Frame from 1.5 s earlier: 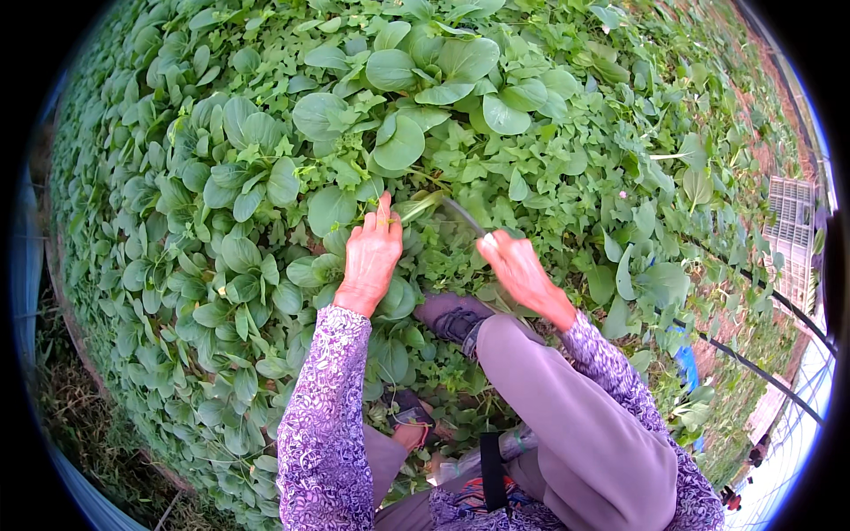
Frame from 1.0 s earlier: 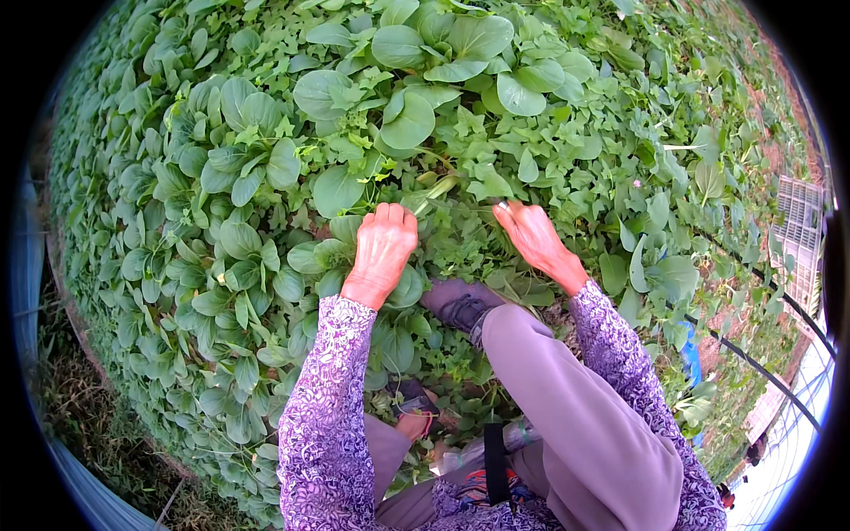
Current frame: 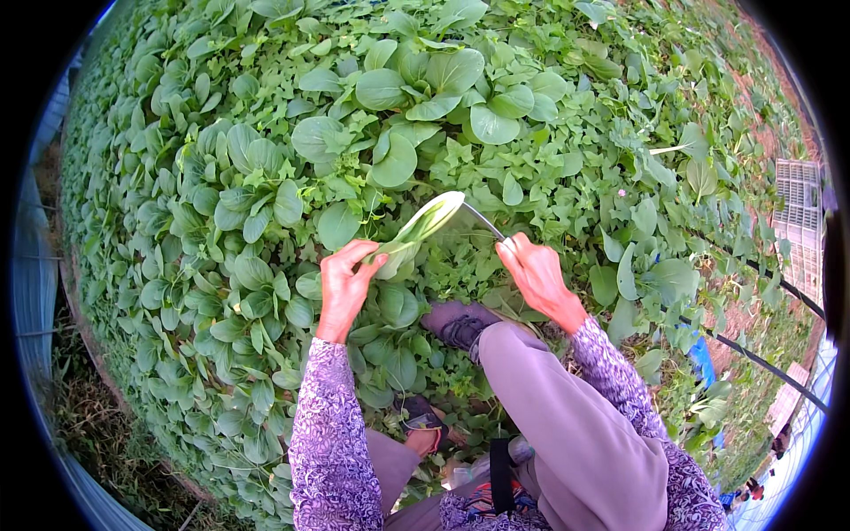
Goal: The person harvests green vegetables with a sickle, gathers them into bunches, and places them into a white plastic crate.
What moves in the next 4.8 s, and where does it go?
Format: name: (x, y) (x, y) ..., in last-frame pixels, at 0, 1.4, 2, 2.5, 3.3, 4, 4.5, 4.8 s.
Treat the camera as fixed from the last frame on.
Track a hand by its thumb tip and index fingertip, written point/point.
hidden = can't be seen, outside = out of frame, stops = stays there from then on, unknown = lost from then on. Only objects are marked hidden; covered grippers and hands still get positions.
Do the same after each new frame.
curved sickle with wooden handle: (491, 228) (540, 172) (508, 143) (514, 138) (496, 134) (514, 120) (506, 88) (465, 86)
bunch of bok choy: (412, 232) (429, 144) (431, 140) (471, 158) (442, 137) (431, 125) (426, 116) (431, 116)
left hand: (383, 259)/(383, 248) (412, 152)/(438, 122) (411, 147)/(442, 119) (445, 141)/(480, 126) (422, 134)/(454, 114) (411, 125)/(435, 116) (408, 119)/(427, 108) (413, 120)/(433, 107)
right hand: (502, 247)/(511, 247) (534, 195)/(535, 188) (515, 167)/(525, 172) (509, 150)/(515, 168) (492, 141)/(499, 164) (518, 134)/(524, 159) (499, 125)/(506, 132) (455, 119)/(462, 112)

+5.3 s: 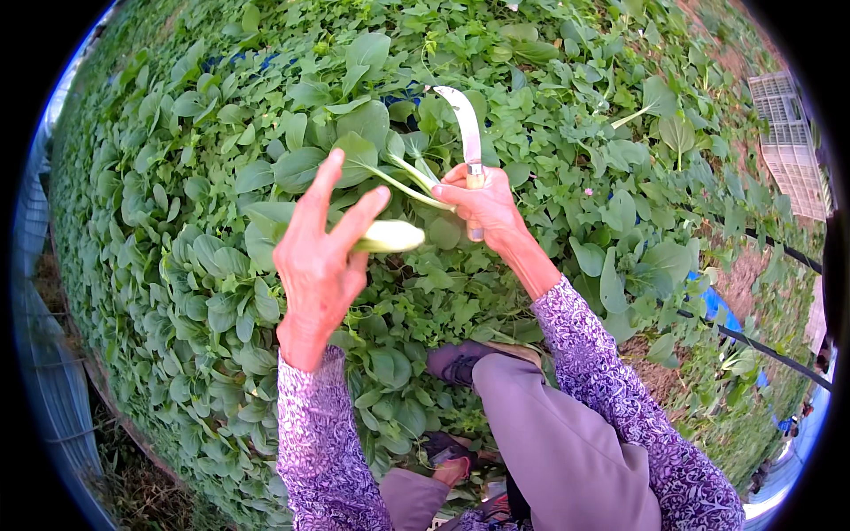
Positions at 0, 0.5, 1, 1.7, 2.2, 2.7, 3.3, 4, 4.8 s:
curved sickle with wooden handle: (471, 146) (500, 221) (501, 226) (382, 172) (393, 174) (399, 189) (406, 150) (442, 142) (306, 135)
bunch of bok choy: (369, 236) (448, 310) (427, 288) (358, 205) (343, 229) (347, 235) (329, 265) (438, 287) (333, 251)
left hand: (350, 236)/(378, 189) (430, 302)/(456, 263) (425, 298)/(414, 275) (332, 213)/(337, 201) (324, 238)/(326, 222) (327, 247)/(329, 232) (319, 274)/(319, 239) (484, 294)/(471, 309) (355, 268)/(346, 236)
right hand: (432, 192)/(443, 187) (467, 267)/(475, 268) (489, 263)/(490, 267) (400, 202)/(414, 192) (403, 191)/(420, 198) (407, 205)/(409, 201) (393, 184)/(408, 192) (446, 173)/(441, 178) (324, 199)/(339, 178)

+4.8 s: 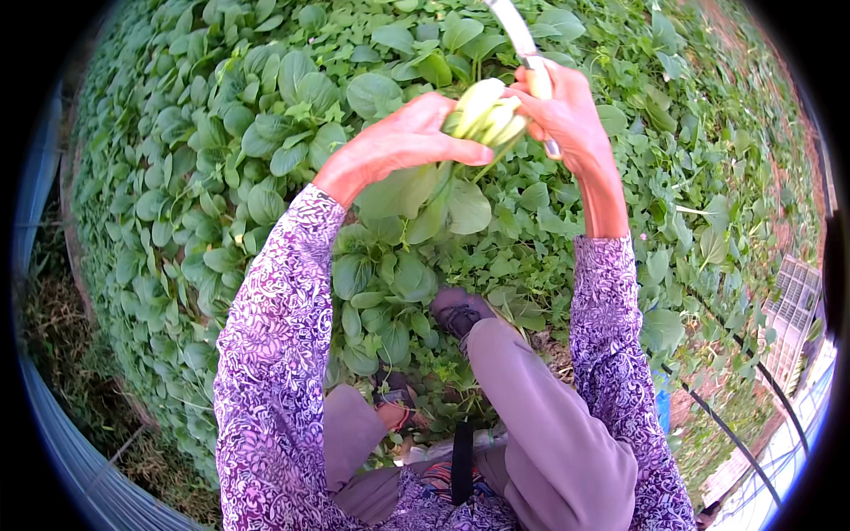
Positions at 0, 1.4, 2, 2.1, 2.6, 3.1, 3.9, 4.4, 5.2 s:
curved sickle with wooden handle: (523, 44) (490, 117) (485, 124) (486, 130) (477, 98) (459, 90) (443, 96) (482, 60) (478, 63)
bunch of bok choy: (465, 139) (442, 130) (446, 142) (444, 140) (427, 123) (404, 105) (395, 116) (379, 100) (394, 89)
single bok choy leaf with long pale stalk: (471, 196) (521, 224) stops
left hand: (481, 165)/(476, 137) (418, 130)/(427, 121) (421, 146)/(428, 138) (418, 146)/(426, 136) (404, 132)/(422, 108) (377, 107)/(386, 98) (375, 113)/(381, 111) (367, 111)/(381, 87) (380, 100)/(398, 72)
right hand: (499, 96)/(514, 92) (490, 132)/(499, 154) (487, 143)/(493, 158) (488, 147)/(495, 158) (475, 113)/(492, 133) (458, 98)/(467, 121) (445, 107)/(452, 114) (470, 79)/(482, 96) (467, 71)/(460, 77)

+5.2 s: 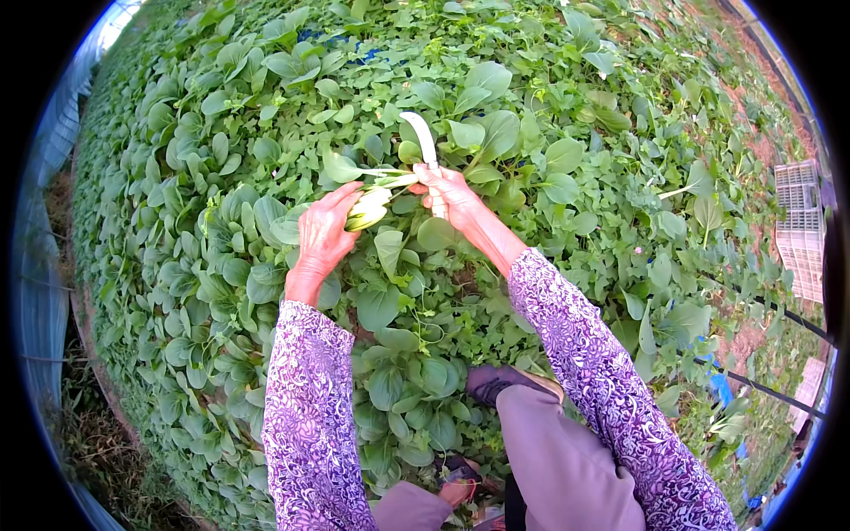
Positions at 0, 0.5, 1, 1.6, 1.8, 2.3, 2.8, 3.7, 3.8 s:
curved sickle with wooden handle: (428, 150) (422, 139) (447, 125) (506, 37) (502, 99) (500, 146) (469, 152) (469, 159) (466, 161)
bunch of bok choy: (363, 208) (358, 209) (391, 163) (398, 103) (393, 167) (470, 167) (407, 179) (413, 193) (409, 195)
thin pale green stalk: hidden (405, 193) (410, 182) (458, 134) (491, 229) (467, 234) (467, 234) hidden hidden
left hand: (354, 222)/(360, 191) (357, 224)/(361, 190) (389, 179)/(394, 143) (421, 118)/(411, 78) (382, 179)/(391, 156) (443, 156)/(451, 150) (383, 169)/(390, 169) (395, 185)/(400, 185) (393, 188)/(398, 188)
right hand: (420, 165)/(417, 169) (407, 170)/(410, 165) (421, 158)/(422, 150) (453, 91)/(458, 70) (476, 165)/(474, 144) (488, 154)/(500, 179) (483, 180)/(467, 157) (476, 175)/(471, 163) (476, 177)/(473, 166)

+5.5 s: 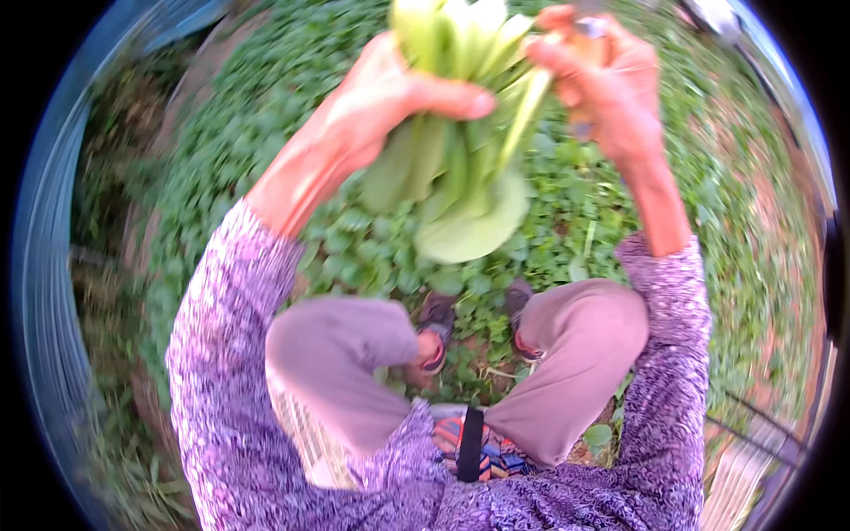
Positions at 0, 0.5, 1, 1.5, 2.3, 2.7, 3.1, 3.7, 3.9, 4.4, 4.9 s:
curved sickle with wooden handle: (588, 27) (213, 208) (275, 109) (325, 111) (646, 167) (638, 220) (546, 298) (511, 317) (534, 311) (522, 306) (543, 312)
bunch of bok choy: (458, 119) (196, 407) (266, 507) (292, 478) hidden hidden hidden hidden hidden hidden hidden
left hand: (491, 101)/(495, 57) (147, 397)/(132, 356) (256, 494)/(247, 499) (291, 485)/(287, 488) (263, 439)/(255, 444) (180, 423)/(171, 415) (497, 293)/(503, 281) (459, 288)/(466, 267) (460, 289)/(468, 268) (469, 283)/(483, 264) (454, 279)/(467, 268)
right hand: (521, 45)/(530, 29) (165, 246)/(180, 203) (282, 143)/(304, 122) (319, 152)/(348, 133) (628, 194)/(639, 199) (625, 240)/(636, 241) (556, 310)/(563, 300) (514, 329)/(518, 331) (534, 321)/(537, 332) (521, 317)/(528, 327) (544, 321)/(546, 334)

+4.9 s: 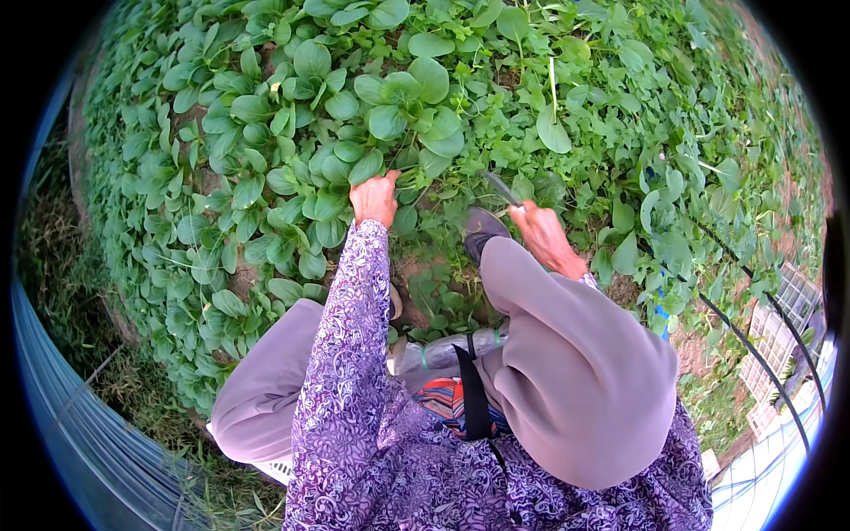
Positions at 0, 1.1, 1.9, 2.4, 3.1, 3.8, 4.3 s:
curved sickle with wooden handle: (506, 192) (479, 186) (535, 153) (501, 187) (582, 185) (503, 216) (568, 181)
left hand: (386, 195)/(395, 175) (391, 192)/(401, 170) (416, 197)/(410, 179) (436, 221)/(437, 216) (487, 175)/(495, 166) (425, 175)/(423, 159) (414, 198)/(408, 186)
right hand: (510, 206)/(520, 217) (492, 187)/(508, 191) (541, 176)/(562, 179) (513, 212)/(526, 220) (587, 208)/(580, 227) (511, 229)/(524, 238) (557, 205)/(552, 216)

